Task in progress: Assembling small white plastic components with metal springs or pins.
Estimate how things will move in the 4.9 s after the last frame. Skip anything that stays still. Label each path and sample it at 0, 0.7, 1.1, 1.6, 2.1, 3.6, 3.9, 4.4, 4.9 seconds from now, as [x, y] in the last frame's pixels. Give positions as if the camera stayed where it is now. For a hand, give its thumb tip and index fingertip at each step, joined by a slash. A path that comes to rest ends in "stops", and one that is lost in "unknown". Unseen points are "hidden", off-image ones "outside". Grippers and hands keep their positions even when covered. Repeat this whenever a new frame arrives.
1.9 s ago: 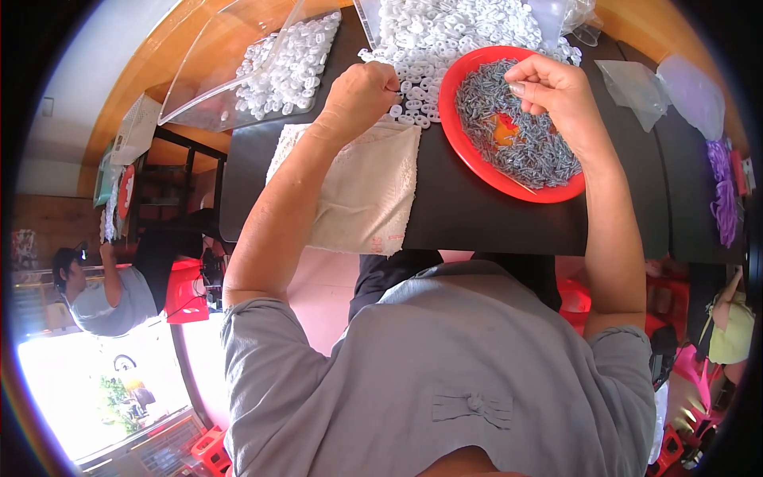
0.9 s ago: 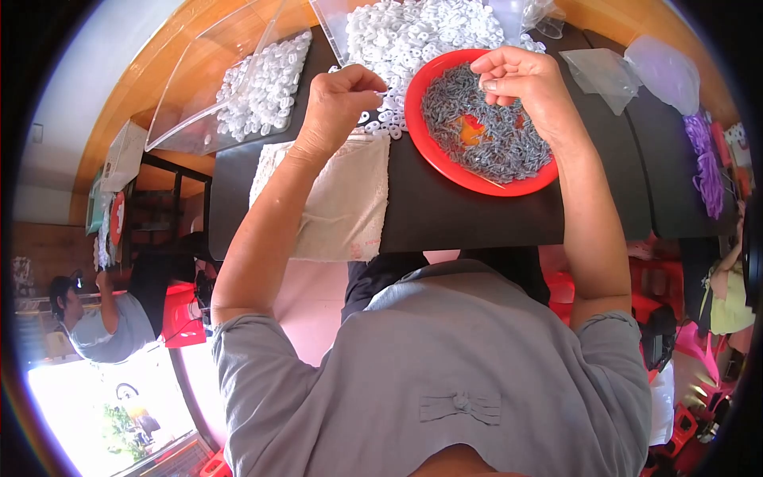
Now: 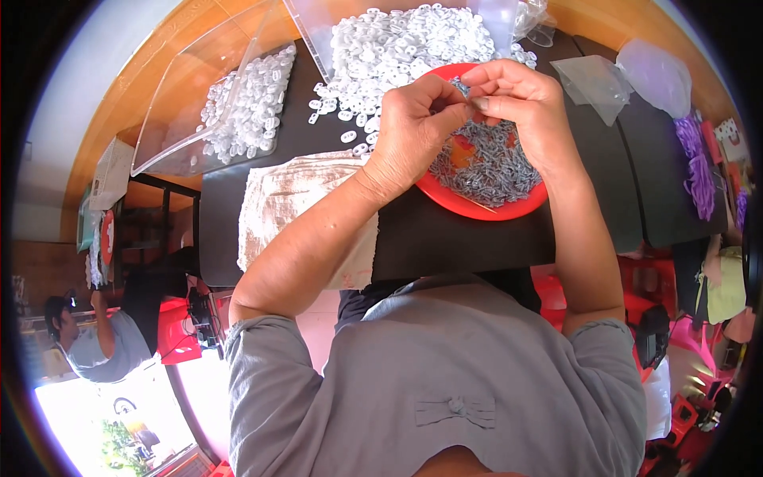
small white plastic insert: [473, 101] [473, 90] [467, 105] [462, 101] [465, 92] [461, 95] stops
small metal spring: [469, 104] [465, 107] [464, 109] [457, 105] hidden [457, 97] [456, 99] [457, 92] [457, 92]
left hand: [466, 112]/[464, 108] [462, 116]/[453, 113] [457, 107]/[452, 115] [449, 106]/[446, 117] [416, 74]/[448, 94] [463, 106]/[455, 111] [463, 115]/[459, 115] [457, 100]/[453, 106] [456, 100]/[455, 107]
right hand: [484, 99]/[467, 83] [479, 94]/[466, 75] [475, 105]/[459, 78] [469, 104]/[461, 92] [473, 92]/[473, 88] stops

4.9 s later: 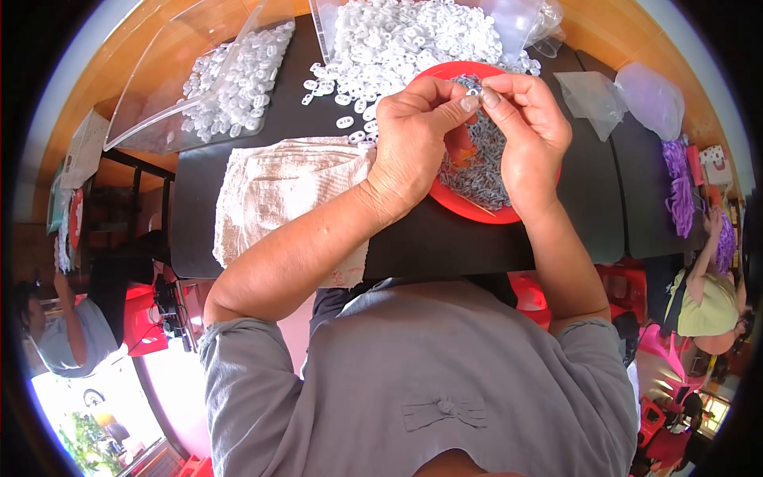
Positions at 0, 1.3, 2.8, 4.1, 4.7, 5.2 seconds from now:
small white plastic insert: [475, 93] [464, 97] [492, 121] hidden [448, 76] [452, 82]
white oval plastic shell: hidden hidden [407, 52] [417, 119] [473, 79] [473, 81]
left hand: [472, 99]/[469, 105] [461, 98]/[461, 107] [485, 128]/[479, 127] [418, 65]/[427, 66] [437, 78]/[443, 86] [447, 85]/[447, 93]
right hand: [488, 93]/[487, 84] [475, 99]/[478, 96] [411, 58]/[412, 45] [421, 122]/[410, 106] [477, 77]/[468, 73] [481, 84]/[470, 70]

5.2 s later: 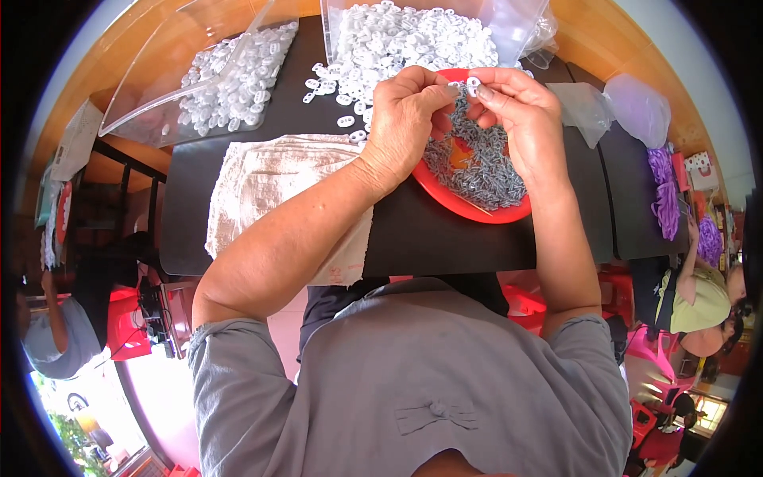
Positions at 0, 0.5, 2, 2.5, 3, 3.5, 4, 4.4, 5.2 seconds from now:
small white plastic insert: [454, 86] [455, 86] [456, 86] [456, 85] [458, 86] [460, 86] [471, 103] [471, 107] [470, 113]
white oval plastic shell: [473, 86] [475, 85] hidden [476, 84] [477, 86] [471, 86] [478, 98] [477, 100] [473, 110]
left hand: [450, 89]/[448, 96] [452, 89]/[450, 97] [456, 90]/[452, 97] [455, 89]/[451, 96] [455, 91]/[454, 97] [464, 90]/[460, 94] [485, 116]/[479, 96] [485, 119]/[479, 94] [490, 139]/[481, 111]

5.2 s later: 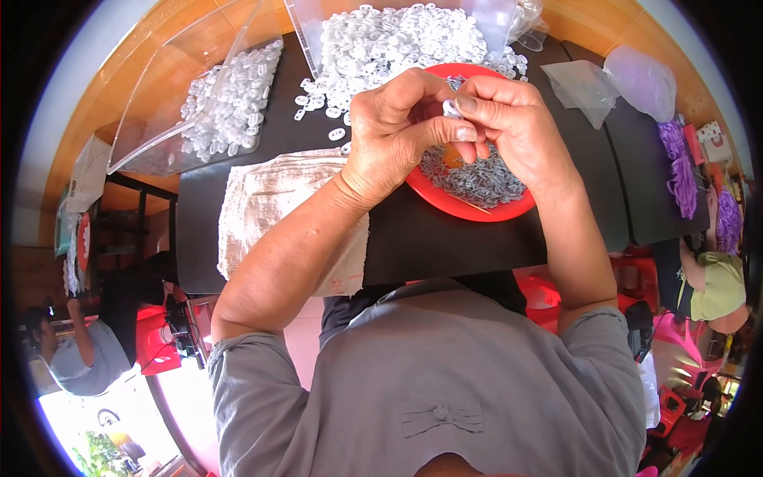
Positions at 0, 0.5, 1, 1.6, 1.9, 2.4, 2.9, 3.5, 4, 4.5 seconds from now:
small white plastic insert: [449, 111] [445, 111] [444, 85] [437, 90] [435, 83] [442, 84] [443, 90] [433, 95] stops
white oval plastic shell: [453, 107] [451, 108] [454, 80] [446, 85] [465, 81] [465, 83] [454, 89] hidden hidden hidden
left hand: [473, 136]/[460, 107] [473, 140]/[457, 107] [448, 95]/[439, 90] [438, 95]/[441, 101] [434, 88]/[433, 96] [441, 92]/[439, 100] [445, 94]/[442, 104] [432, 95]/[433, 106] stops
right hand: [463, 95]/[458, 120] [458, 101]/[453, 121] [465, 79]/[461, 92] [452, 91]/[447, 94] [470, 78]/[464, 85] [473, 81]/[463, 80] [458, 91]/[457, 93] [445, 98]/[441, 99] [450, 91]/[449, 94] [445, 94]/[440, 99]

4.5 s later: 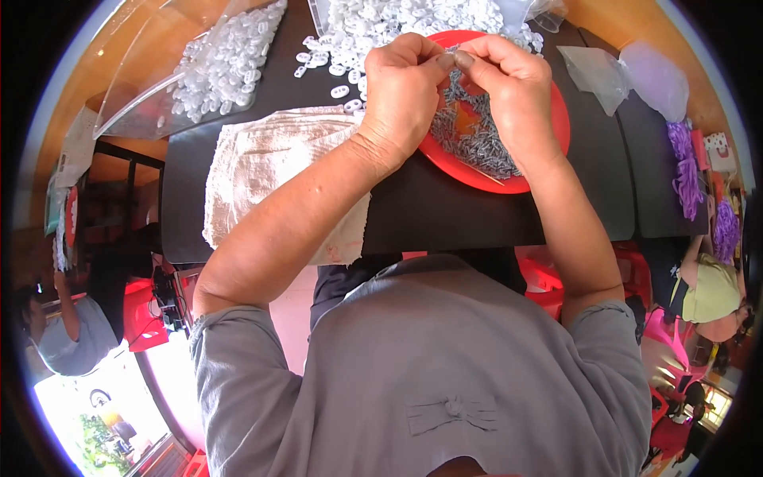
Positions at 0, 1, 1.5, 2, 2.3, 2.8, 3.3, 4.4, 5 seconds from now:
small white plastic insert: [449, 54] [456, 48] [456, 50] [452, 47] [450, 45] [452, 44] [454, 45] [458, 46] [469, 49]
left hand: [451, 54]/[451, 64] [457, 56]/[449, 64] [456, 56]/[451, 64] [452, 50]/[450, 63] [448, 49]/[447, 60] [450, 50]/[449, 60] [451, 49]/[451, 58] [454, 49]/[453, 60] [484, 61]/[471, 50]
right hand: [462, 57]/[455, 61] [482, 48]/[469, 45] [472, 53]/[473, 54] [469, 52]/[471, 49] [487, 39]/[476, 35] [482, 46]/[468, 28] [482, 45]/[467, 29] [483, 46]/[466, 29] [495, 43]/[476, 52]

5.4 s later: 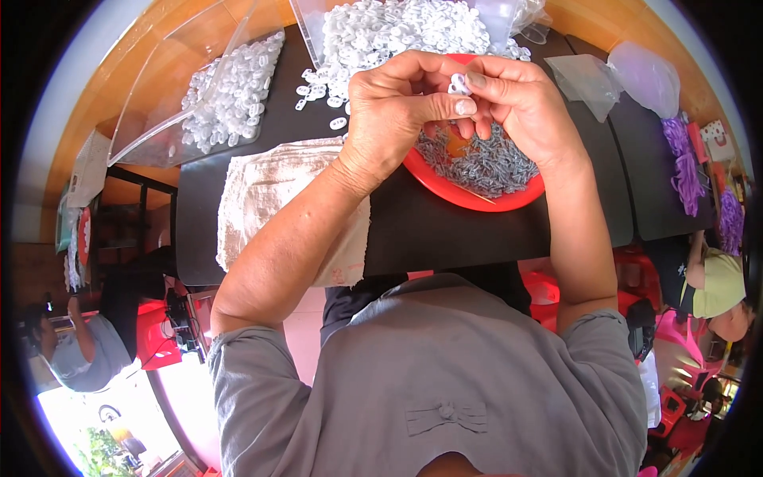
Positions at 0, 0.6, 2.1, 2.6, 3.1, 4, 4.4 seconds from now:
small white plastic insert: [454, 89] [454, 88] [441, 75] [447, 78] [449, 73] [445, 79] hidden
left hand: [473, 101]/[465, 74] [461, 96]/[448, 99] [438, 80]/[440, 87] [444, 82]/[442, 91] [445, 76]/[443, 89] [444, 82]/[441, 92] [440, 83]/[439, 93]
right hand: [474, 73]/[462, 91] [470, 76]/[466, 94] [458, 74]/[451, 78] [476, 67]/[469, 67] [466, 78]/[460, 76] stops

